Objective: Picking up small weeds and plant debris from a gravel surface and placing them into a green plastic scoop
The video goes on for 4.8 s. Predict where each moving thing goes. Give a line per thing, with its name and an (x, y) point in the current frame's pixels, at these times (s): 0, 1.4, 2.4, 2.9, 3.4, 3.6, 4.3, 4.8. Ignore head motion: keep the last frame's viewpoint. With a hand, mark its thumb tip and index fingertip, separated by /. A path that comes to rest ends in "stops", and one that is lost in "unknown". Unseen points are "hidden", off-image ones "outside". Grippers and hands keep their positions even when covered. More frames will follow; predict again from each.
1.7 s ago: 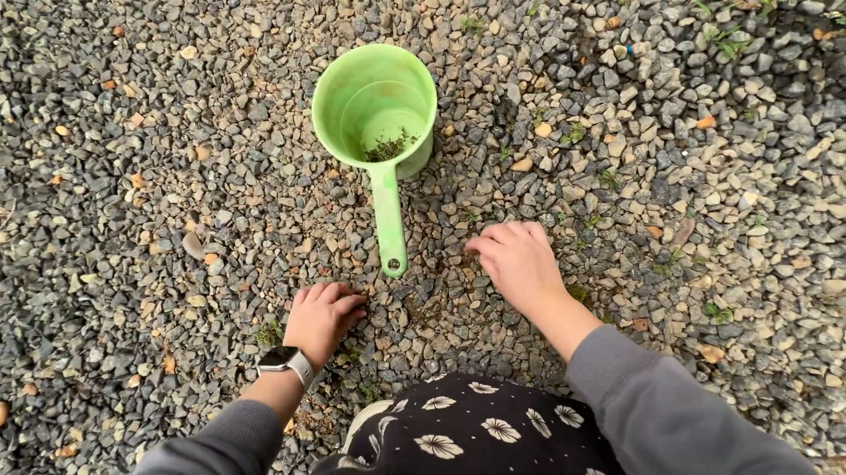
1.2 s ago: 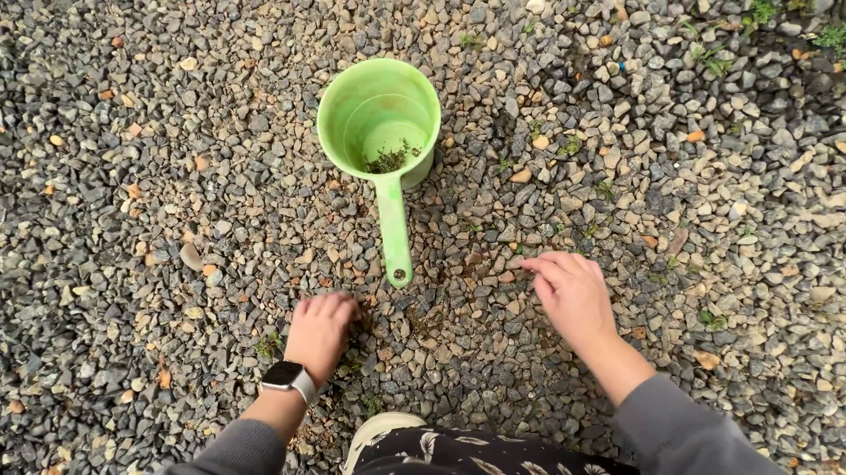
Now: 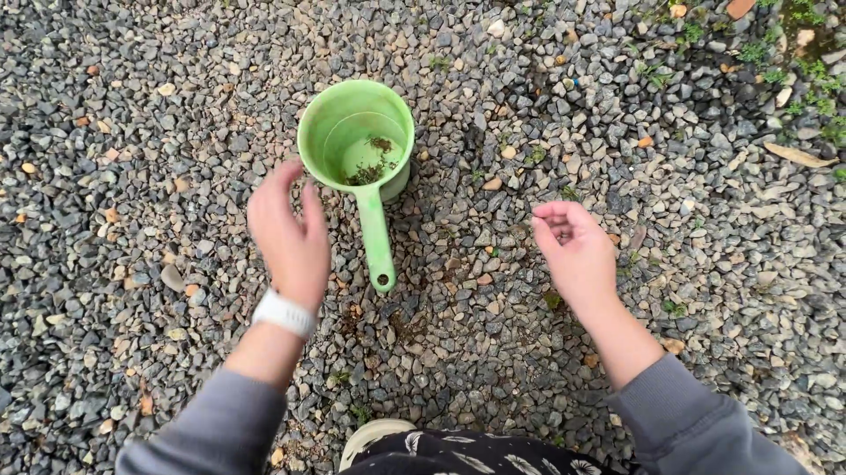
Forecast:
bushy weed clump with roots: (254, 363) (254, 363) (254, 363) (259, 360) (257, 360) (247, 359) (270, 291) (311, 244)
thin weed sprig: hidden hidden (457, 234) (477, 237) (502, 242) (506, 239) (507, 249) (508, 240)
left hand: (327, 198)/(306, 171) (305, 398)/(294, 380) (291, 378)/(289, 369) (258, 364)/(252, 367) (238, 368)/(241, 360) (226, 362)/(229, 354) (264, 300)/(261, 295) (304, 258)/(300, 252)
right hand: (532, 219)/(533, 207) (454, 248)/(448, 240) (472, 241)/(472, 232) (494, 235)/(495, 229) (517, 246)/(516, 237) (521, 246)/(521, 238) stops

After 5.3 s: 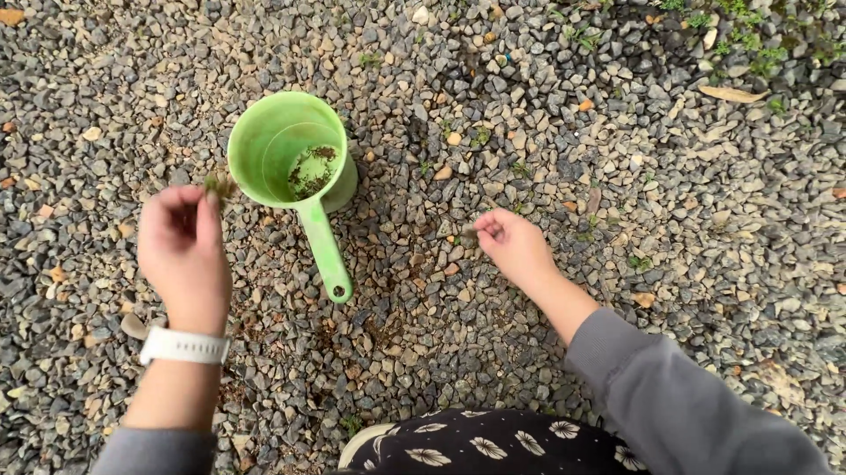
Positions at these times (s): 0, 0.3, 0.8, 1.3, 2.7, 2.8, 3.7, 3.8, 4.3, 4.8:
green plastic scoop: (293, 165) (293, 165) (292, 161) (411, 91) (573, 74) (568, 73) (571, 96) stops
bushy weed clump with roots: (218, 186) (319, 148) (319, 148) hidden hidden hidden hidden hidden hidden hidden
thin weed sprig: (468, 232) (433, 196) hidden hidden hidden hidden hidden hidden hidden hidden
left hand: (216, 202)/(208, 199) (298, 198)/(249, 147) (350, 224)/(327, 221) (422, 187)/(409, 176) (521, 151)/(503, 122) (503, 141)/(492, 106) (465, 250)/(486, 228) (450, 282)/(478, 261) (452, 287)/(473, 262) (433, 289)/(458, 266)
right hand: (481, 240)/(479, 233) (443, 202)/(441, 192) (413, 192)/(409, 168) (630, 257)/(627, 239) (634, 270)/(632, 261) (636, 269)/(632, 264) (667, 212)/(669, 208) (657, 219)/(657, 214) (641, 224)/(629, 218) (610, 230)/(608, 227)

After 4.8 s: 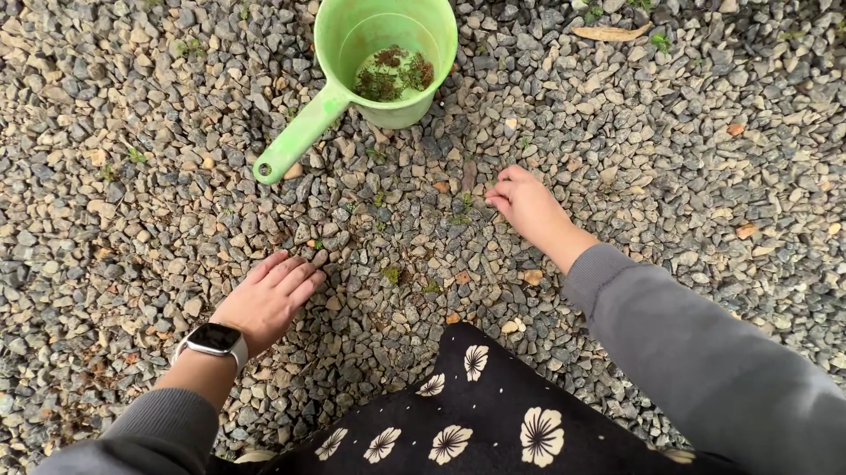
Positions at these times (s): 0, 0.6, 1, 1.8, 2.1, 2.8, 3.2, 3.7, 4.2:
green plastic scoop: (378, 61) (378, 61) (378, 61) (378, 61) (378, 61) (408, 71) stops
small green weed: (460, 218) (460, 218) (460, 218) (460, 218) (460, 218) hidden hidden (471, 55) hidden
left hand: (293, 300)/(323, 270) (309, 296)/(334, 265) (301, 297)/(334, 266) (314, 237)/(319, 208) (344, 193)/(358, 156) (317, 185)/(308, 137) (328, 186)/(316, 138) (345, 181)/(335, 122) (347, 182)/(336, 122)
right hand: (490, 204)/(489, 200) (508, 169)/(512, 164) (474, 207)/(467, 195) (483, 188)/(481, 194) (479, 198)/(464, 198) (476, 230)/(467, 219) (505, 208)/(485, 184) (489, 76)/(496, 67) (436, 203)/(428, 195)

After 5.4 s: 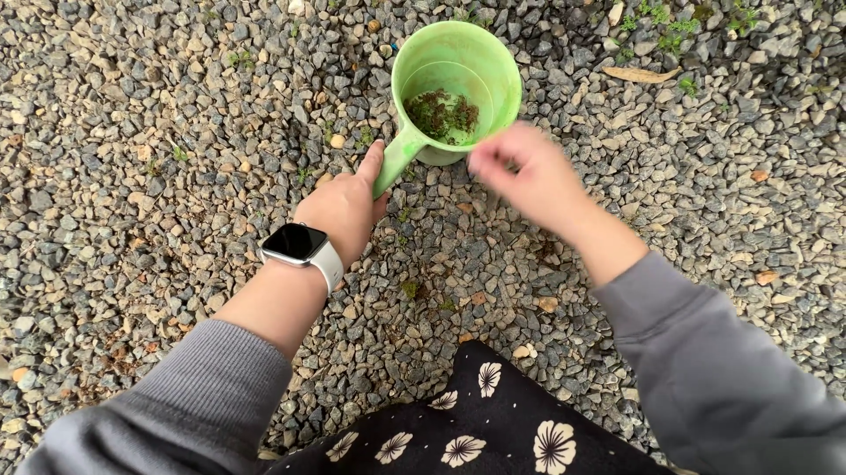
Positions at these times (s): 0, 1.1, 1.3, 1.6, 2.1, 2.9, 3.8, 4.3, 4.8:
green plastic scoop: (449, 95) (448, 90) (357, 31) (282, 77) (255, 97) (296, 108) stops
left hand: (380, 200)/(373, 142) (364, 186)/(352, 150) (320, 167)/(298, 150) (260, 194)/(231, 182) (245, 214)/(221, 210) (271, 229)/(248, 218) stops
right hand: (472, 181)/(473, 177) (412, 220)/(407, 207) (412, 215)/(412, 210) (418, 214)/(415, 210) (418, 167)/(422, 163) (412, 182)/(407, 164) (430, 173)/(403, 168) (417, 180)/(408, 170) (423, 180)/(424, 178)

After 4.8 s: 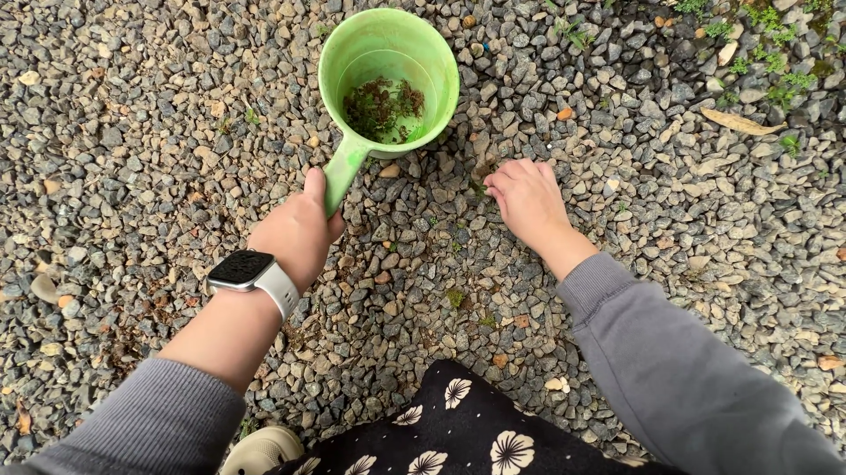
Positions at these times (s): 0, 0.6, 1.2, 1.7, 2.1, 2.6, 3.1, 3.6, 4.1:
green plastic scoop: (385, 92) (383, 92) (383, 94) (428, 85) (498, 127) (566, 149) (550, 145) stops
small green weed with roots: (477, 186) (487, 194) (514, 173) (567, 178) (620, 167) hidden hidden hidden hidden
left hand: (337, 216)/(317, 197) (338, 215)/(318, 197) (338, 212)/(315, 199) (365, 206)/(341, 190) (414, 228)/(397, 202) (466, 236)/(453, 209) (457, 234)/(442, 208) (451, 238)/(440, 213) (451, 239)/(437, 218)
right hand: (490, 190)/(491, 187) (497, 196)/(495, 189) (538, 178)/(539, 175) (572, 197)/(572, 190) (625, 178)/(629, 172) (673, 190)/(682, 166) (635, 225)/(631, 201) (609, 210)/(616, 208) (624, 206)/(626, 205)

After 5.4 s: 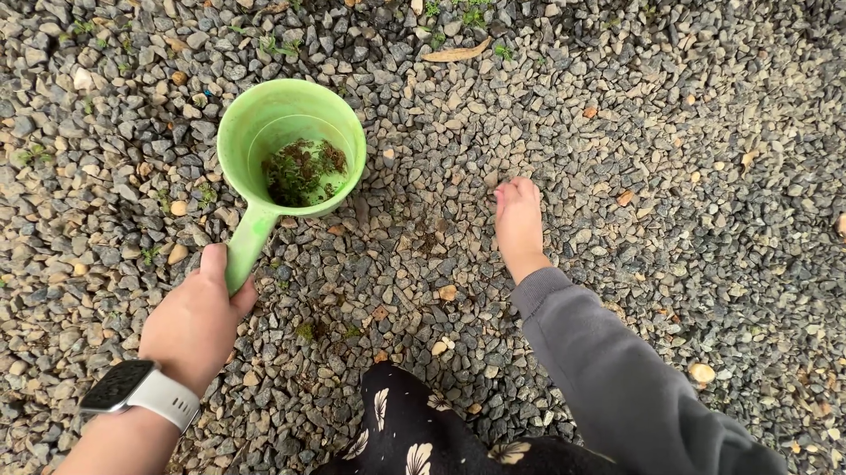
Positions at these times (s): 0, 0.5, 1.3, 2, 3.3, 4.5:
green plastic scoop: (288, 158) (287, 157) (294, 165) (229, 154) (129, 191) (87, 217)
tiny weed tuft: (500, 189) (543, 171) hidden hidden hidden hidden
left hand: (250, 281)/(221, 271) (249, 281)/(222, 272) (246, 284)/(219, 272) (204, 283)/(174, 280) (133, 335)/(100, 330) (118, 351)/(81, 355)
right hand: (498, 195)/(501, 192) (556, 174)/(554, 171) (364, 136)/(359, 119) (396, 221)/(394, 213) (251, 209)/(228, 191) (288, 245)/(289, 238)

